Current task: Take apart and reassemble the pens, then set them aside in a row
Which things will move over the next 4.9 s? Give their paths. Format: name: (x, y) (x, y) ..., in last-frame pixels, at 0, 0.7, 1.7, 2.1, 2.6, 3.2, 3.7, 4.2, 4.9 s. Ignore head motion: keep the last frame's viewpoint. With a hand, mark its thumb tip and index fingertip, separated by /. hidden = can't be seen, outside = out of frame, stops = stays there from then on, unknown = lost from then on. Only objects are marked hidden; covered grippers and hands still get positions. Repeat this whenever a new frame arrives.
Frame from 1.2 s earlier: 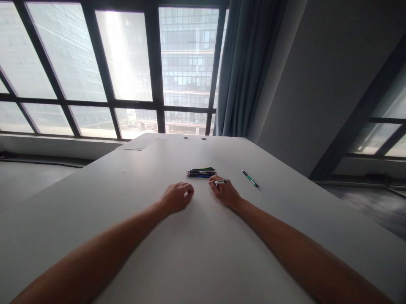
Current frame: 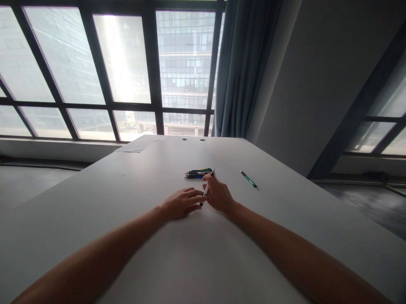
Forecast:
white pen with black ends: (207, 188) (206, 188) (223, 167) (239, 171) (248, 169) (250, 179) (246, 175) (252, 179) (252, 179)
left hand: (201, 208)/(209, 201) (200, 207)/(210, 198) (198, 201)/(201, 191) (197, 200)/(198, 198) (196, 200)/(198, 198) (197, 199)/(199, 199) (196, 199)/(198, 198) (196, 199)/(199, 198) (197, 181)/(199, 178)
right hand: (205, 185)/(203, 181) (206, 185)/(203, 178) (226, 173)/(220, 166) (240, 175)/(238, 170) (249, 172)/(248, 172) (249, 175)/(249, 176) (246, 172)/(246, 172) (209, 179)/(206, 174) (206, 181)/(205, 179)

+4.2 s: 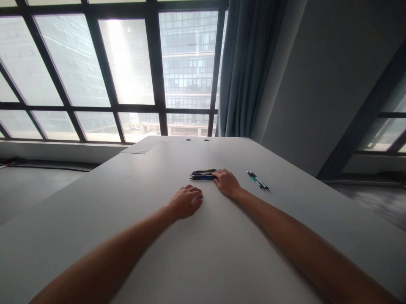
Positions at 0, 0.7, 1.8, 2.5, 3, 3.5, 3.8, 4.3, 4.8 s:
dark blue pen barrel: (202, 178) (204, 176) (200, 183) (193, 186) stops
left hand: (203, 201)/(205, 200) (203, 182)/(205, 179) (202, 186)/(203, 185) (206, 189)/(207, 186) (201, 188)/(204, 188) stops
right hand: (215, 180)/(212, 175) (212, 183)/(211, 180) (210, 189)/(211, 187) (211, 185)/(211, 195) (207, 187)/(208, 189) (209, 185)/(210, 190) (210, 184)/(209, 190) (208, 187)/(207, 188) (211, 188)/(210, 187)

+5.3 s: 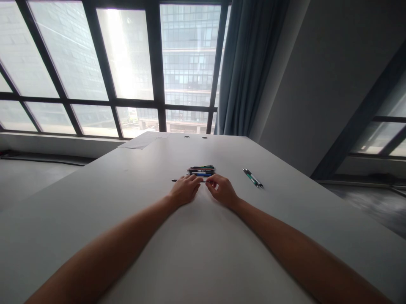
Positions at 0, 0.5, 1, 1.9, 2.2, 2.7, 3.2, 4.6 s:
dark blue pen barrel: (187, 181) (184, 181) (177, 180) (188, 180) stops
left hand: (198, 185)/(203, 182) (201, 184)/(197, 184) (197, 182)/(191, 180) (204, 188)/(201, 187) (201, 185)/(199, 186) (203, 189)/(202, 190) (201, 186)/(200, 187) (200, 186)/(199, 187)
right hand: (207, 183)/(206, 183) (207, 185)/(206, 185) (222, 178)/(222, 179) (204, 187)/(203, 187) (204, 188)/(203, 187) (202, 190)/(200, 190) (205, 187)/(203, 186) (229, 179)/(228, 179)

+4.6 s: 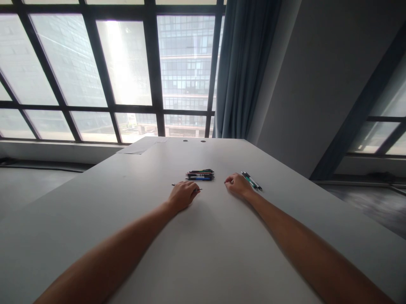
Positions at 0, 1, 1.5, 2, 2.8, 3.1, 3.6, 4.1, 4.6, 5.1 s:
dark blue pen barrel: (187, 187) (184, 187) (184, 190) (185, 185) (178, 182) (180, 182) (194, 178) (196, 179) (188, 193) (189, 194)
thin pen refill: hidden hidden hidden (201, 189) (209, 186) stops
left hand: (199, 191)/(198, 192) (201, 193)/(197, 191) (199, 193)/(195, 192) (202, 190)/(198, 189) (186, 186)/(191, 175) (186, 188)/(194, 180) (196, 184)/(200, 171) (200, 182)/(198, 173) (190, 185)/(188, 183) (181, 175)/(185, 180)
right hand: (228, 183)/(227, 183) (216, 185)/(217, 185) (218, 184)/(220, 185) (206, 188)/(204, 184) (210, 187)/(208, 184) (213, 190)/(211, 191) (204, 188)/(205, 184) (198, 192)/(200, 194) (222, 175)/(222, 180) (224, 175)/(223, 180)

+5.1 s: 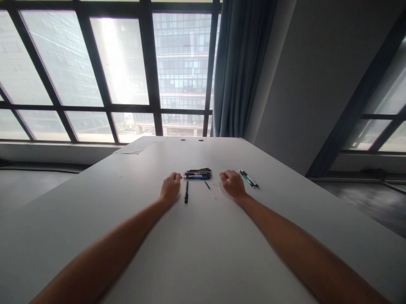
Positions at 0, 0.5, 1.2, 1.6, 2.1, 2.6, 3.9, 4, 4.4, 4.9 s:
dark blue pen barrel: (187, 193) (187, 193) (186, 192) (181, 185) (176, 184) (171, 183) (178, 184) (177, 183) (173, 179) (180, 183)
thin pen refill: (207, 185) (207, 185) (195, 197) (191, 195) (188, 198) (198, 181) (196, 184) (197, 182) (195, 182) (193, 183)
left hand: (179, 174)/(183, 179) (185, 176)/(184, 180) (186, 186)/(187, 182) (185, 187)/(186, 185) (181, 185)/(183, 186) (181, 183)/(184, 181) (186, 186)/(192, 184) (186, 184)/(190, 182) (183, 178)/(184, 174) (187, 184)/(190, 182)
right hand: (222, 174)/(221, 178) (218, 180)/(215, 179) (199, 196)/(192, 194) (203, 194)/(191, 189) (194, 196)/(187, 194) (204, 184)/(202, 184) (198, 188)/(196, 183) (199, 187)/(201, 176) (218, 177)/(218, 178) (216, 183)/(215, 185)

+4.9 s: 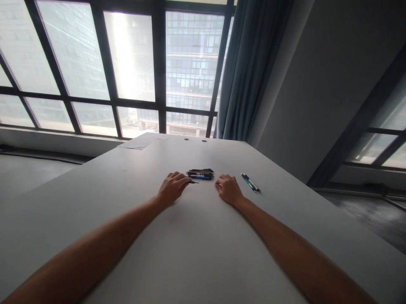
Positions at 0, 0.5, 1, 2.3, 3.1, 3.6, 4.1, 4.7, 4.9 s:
left hand: (189, 183)/(192, 181) (189, 186)/(193, 183) (190, 188)/(195, 185) (191, 188)/(194, 184) (190, 188)/(194, 185) (190, 189)/(194, 186) (190, 189)/(195, 187) stops
right hand: (217, 184)/(216, 187) (205, 184)/(203, 186) (203, 185)/(202, 187) (225, 174)/(224, 175) (218, 182)/(215, 183) (209, 185)/(205, 184) (204, 186)/(201, 186) stops

